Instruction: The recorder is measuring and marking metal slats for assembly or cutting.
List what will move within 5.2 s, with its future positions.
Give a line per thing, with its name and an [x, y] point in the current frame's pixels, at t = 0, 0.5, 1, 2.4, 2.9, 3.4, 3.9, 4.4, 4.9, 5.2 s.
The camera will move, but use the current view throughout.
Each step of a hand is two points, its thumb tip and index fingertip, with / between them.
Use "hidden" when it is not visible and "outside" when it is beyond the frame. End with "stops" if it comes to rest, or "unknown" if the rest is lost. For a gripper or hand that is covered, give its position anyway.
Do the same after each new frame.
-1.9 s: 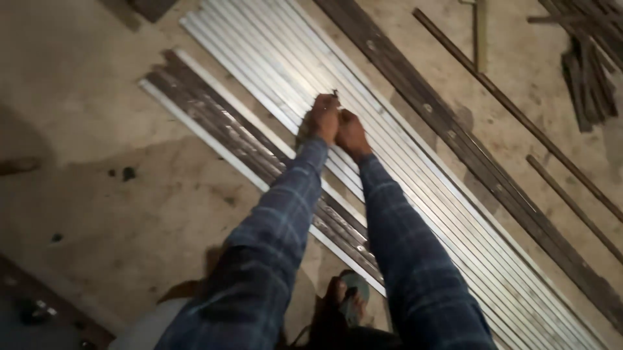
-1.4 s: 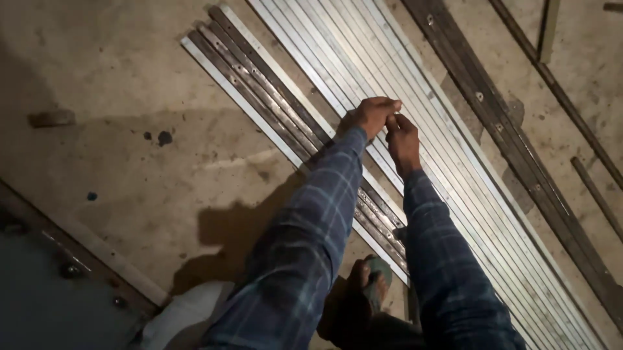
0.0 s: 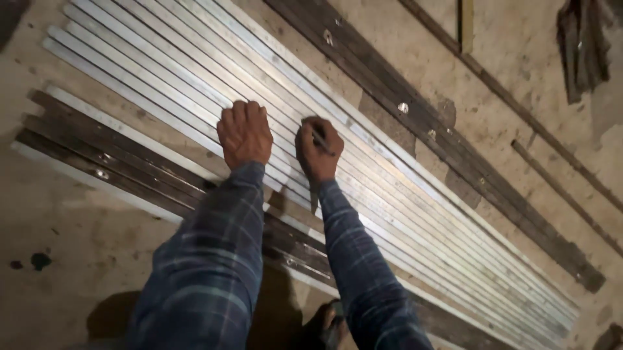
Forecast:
left hand: [265, 110]/[256, 113] [269, 110]/[260, 113] [269, 117]/[262, 118] [270, 119]/[262, 120] stops

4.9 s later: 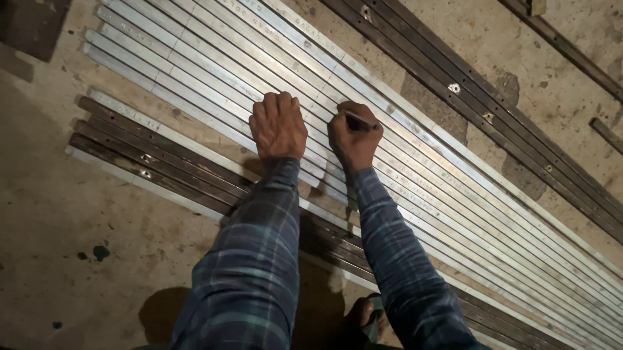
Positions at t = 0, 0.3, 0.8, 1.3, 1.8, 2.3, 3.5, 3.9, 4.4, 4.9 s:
dark marker pen: [359, 119] [358, 118] [359, 120] [361, 122] [366, 123] [358, 132] [355, 132] stops
right hand: [339, 112]/[340, 109] [337, 112]/[339, 109] [339, 113]/[341, 110] [341, 115]/[342, 112] [344, 117]/[346, 115] [343, 118]/[346, 118] [341, 119]/[345, 121] stops

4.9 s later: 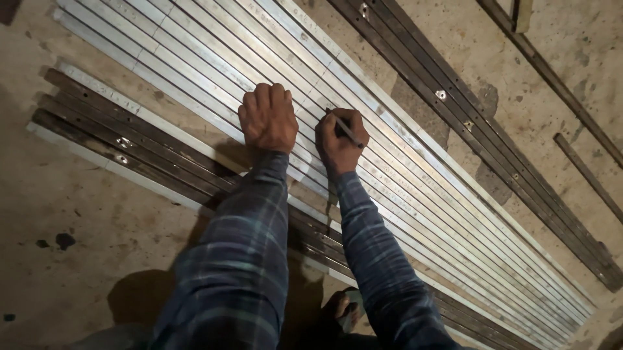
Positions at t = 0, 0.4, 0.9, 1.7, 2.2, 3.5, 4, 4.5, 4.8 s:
dark marker pen: [346, 129] [346, 128] [345, 128] [345, 127] [350, 125] [327, 152] stops
right hand: [330, 114]/[334, 116] [331, 113]/[334, 114] [331, 114]/[334, 115] [331, 115]/[335, 116] [345, 109]/[351, 106] [322, 145]/[322, 131] [322, 145]/[323, 130] [323, 144]/[326, 128] [321, 143]/[322, 131]

